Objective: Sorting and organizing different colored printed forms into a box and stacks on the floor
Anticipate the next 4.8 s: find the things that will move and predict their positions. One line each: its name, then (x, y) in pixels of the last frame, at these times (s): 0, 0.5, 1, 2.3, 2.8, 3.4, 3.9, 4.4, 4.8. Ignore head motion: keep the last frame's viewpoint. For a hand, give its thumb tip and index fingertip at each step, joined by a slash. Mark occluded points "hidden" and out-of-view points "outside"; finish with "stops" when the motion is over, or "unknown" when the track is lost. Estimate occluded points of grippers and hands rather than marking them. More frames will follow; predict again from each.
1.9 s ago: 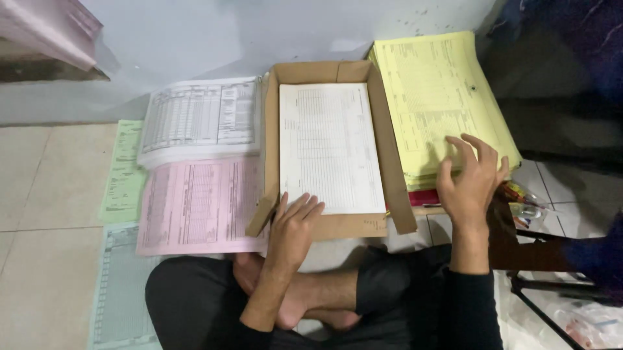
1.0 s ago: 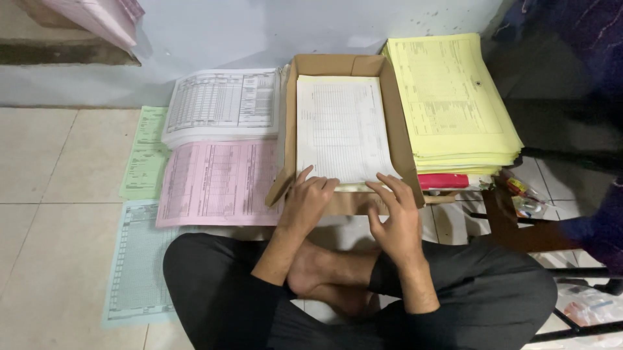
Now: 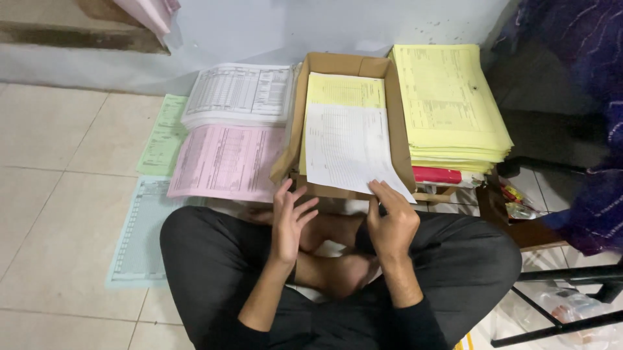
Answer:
white form with ruled lines: (352, 151) (360, 170) (391, 172) (233, 80) (220, 84) (238, 91) stops
yellow form with ruled lines: (346, 92) (346, 92) (346, 92) (346, 92) (346, 92) (346, 92) (346, 92) (346, 92) (337, 129)
left hand: (287, 193)/(290, 180) (342, 176)/(313, 152) (358, 183)/(344, 171) (221, 98)/(180, 95) (225, 105)/(188, 102) (246, 112)/(201, 97) (253, 112)/(232, 97) (263, 111)/(246, 96) (269, 117)/(269, 106)
right hand: (374, 196)/(368, 184) (391, 215)/(384, 207) (423, 210)/(414, 212) (308, 139)/(312, 115) (269, 156)/(267, 150) (271, 159)/(271, 156) (275, 151)/(271, 145) (306, 151)/(303, 135) (359, 186)/(348, 172)

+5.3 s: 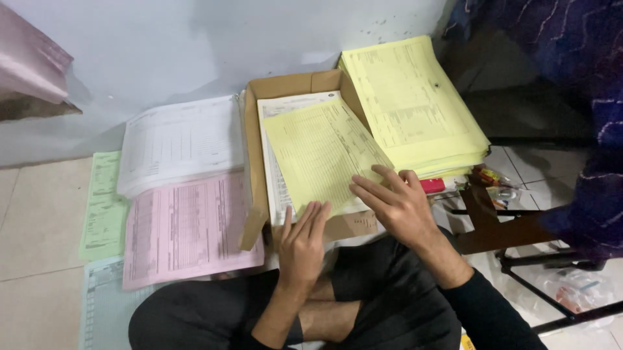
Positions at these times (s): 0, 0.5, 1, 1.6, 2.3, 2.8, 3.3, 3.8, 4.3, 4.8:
yellow form with ruled lines: (326, 157) (416, 112) (412, 111) (407, 106) stops
left hand: (318, 222)/(328, 204) (393, 185)/(406, 162) (404, 185)/(392, 156) (403, 180)/(404, 155) (408, 185)/(405, 161) (411, 193)/(402, 160) (427, 188)/(419, 152) (421, 196)/(417, 157) (424, 194)/(418, 170) (317, 228)/(319, 202)
right hand: (373, 191)/(354, 186) (458, 164)/(449, 161) (454, 159)/(450, 153) (449, 158)/(443, 146) (383, 122)/(382, 111) (374, 99)/(379, 81) (373, 99)/(381, 78) (372, 98)/(383, 76) (382, 133)/(393, 106) (393, 132)/(401, 99)

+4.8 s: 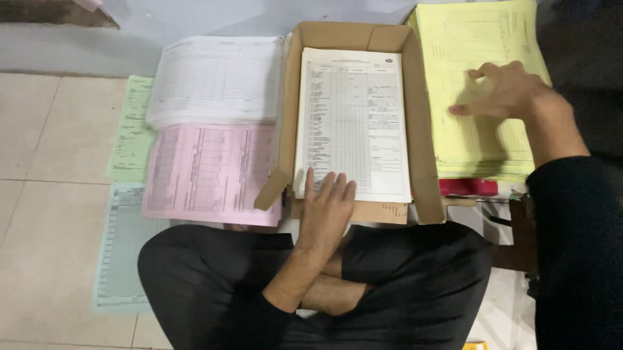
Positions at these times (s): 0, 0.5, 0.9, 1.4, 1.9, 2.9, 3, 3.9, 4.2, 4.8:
white form with checklist and round logo: (353, 124) (352, 135) (348, 152) (358, 211) (362, 202) (184, 89) (196, 85) (212, 82) (210, 88) (210, 88)
yellow form with black bar: hidden (315, 126) (315, 126) (315, 126) (315, 126) (315, 126) (315, 126) (315, 126) (315, 126) (337, 133)
left hand: (340, 206)/(349, 179) (335, 201)/(340, 207) (343, 217)/(351, 207) (318, 258)/(304, 244) (327, 225)/(340, 190) (228, 114)/(184, 104) (231, 112)/(193, 103) (250, 112)/(220, 100) (251, 114)/(219, 94) (268, 130)/(252, 99)
right hand: (453, 114)/(475, 74) (450, 115)/(471, 79) (410, 184)/(419, 136) (416, 281)/(405, 259) (397, 283)/(395, 272) (347, 232)/(345, 222) (347, 231)/(344, 221) (354, 213)/(350, 193) (369, 199)/(357, 173) (376, 196)/(369, 196)

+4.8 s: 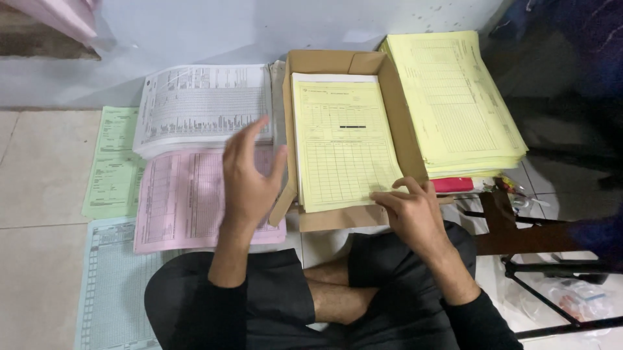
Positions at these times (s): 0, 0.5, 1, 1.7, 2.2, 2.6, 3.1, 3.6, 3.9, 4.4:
yellow form with black bar: (348, 144) (360, 148) (454, 138) (459, 100) (456, 101) stops
white form with dense grid: (334, 78) (334, 78) (334, 78) (334, 78) (370, 141) (379, 151) (394, 213) (396, 213) (331, 143) (211, 123)
left hand: (284, 145)/(267, 117) (343, 206)/(351, 196) (344, 222)/(348, 201) (348, 214)/(358, 201) (340, 217)/(354, 206) (360, 214)/(372, 203) (333, 250)/(331, 241) (349, 233)/(337, 185) (288, 176)/(270, 136) (220, 140)/(176, 128)
right hand: (381, 200)/(375, 201) (399, 194)/(385, 193) (485, 186)/(484, 187) (504, 155)/(502, 144) (504, 153)/(504, 142) (471, 180)/(476, 155) (434, 242)/(438, 227) (432, 259)/(434, 246) (421, 200)/(432, 174) (343, 177)/(344, 170)

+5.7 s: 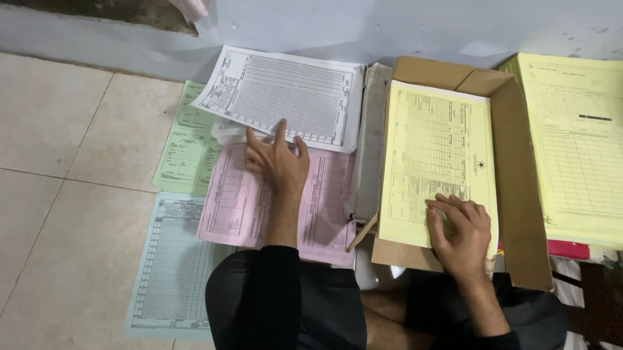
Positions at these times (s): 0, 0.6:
left hand: (296, 139)/(283, 123) (246, 108)/(212, 108)

